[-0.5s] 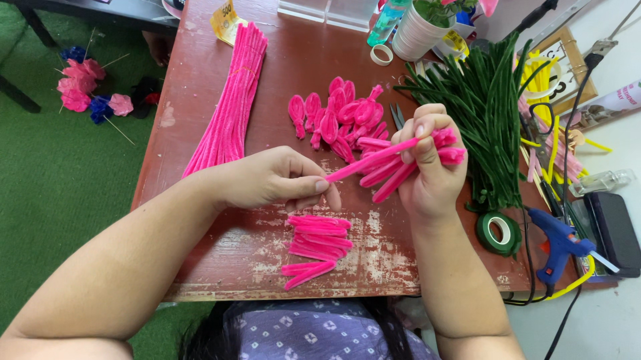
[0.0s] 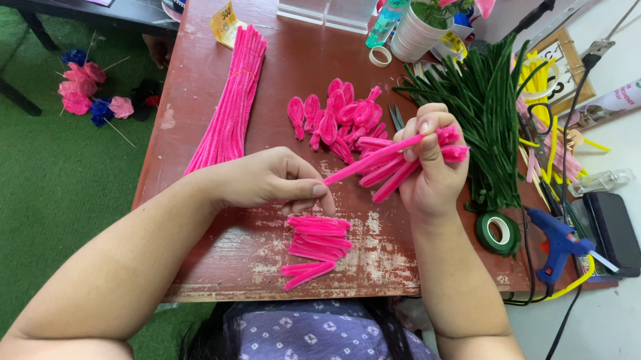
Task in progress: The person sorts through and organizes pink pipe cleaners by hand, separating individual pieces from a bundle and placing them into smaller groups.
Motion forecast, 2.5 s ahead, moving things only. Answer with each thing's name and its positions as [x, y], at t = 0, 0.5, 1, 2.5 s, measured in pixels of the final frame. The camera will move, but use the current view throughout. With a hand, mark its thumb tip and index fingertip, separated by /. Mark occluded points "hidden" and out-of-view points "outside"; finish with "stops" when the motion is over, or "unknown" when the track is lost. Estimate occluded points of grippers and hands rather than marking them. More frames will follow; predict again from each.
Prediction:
bunch of folded pink pipe cleaners: [406, 159] [406, 157] [382, 166] [257, 119]
left hand: [329, 192]/[321, 213] [334, 189]/[317, 214] [332, 189]/[325, 208] [275, 96]/[273, 99]
right hand: [430, 132]/[426, 137] [434, 129]/[429, 132] [401, 142]/[393, 126] [320, 280]/[297, 205]

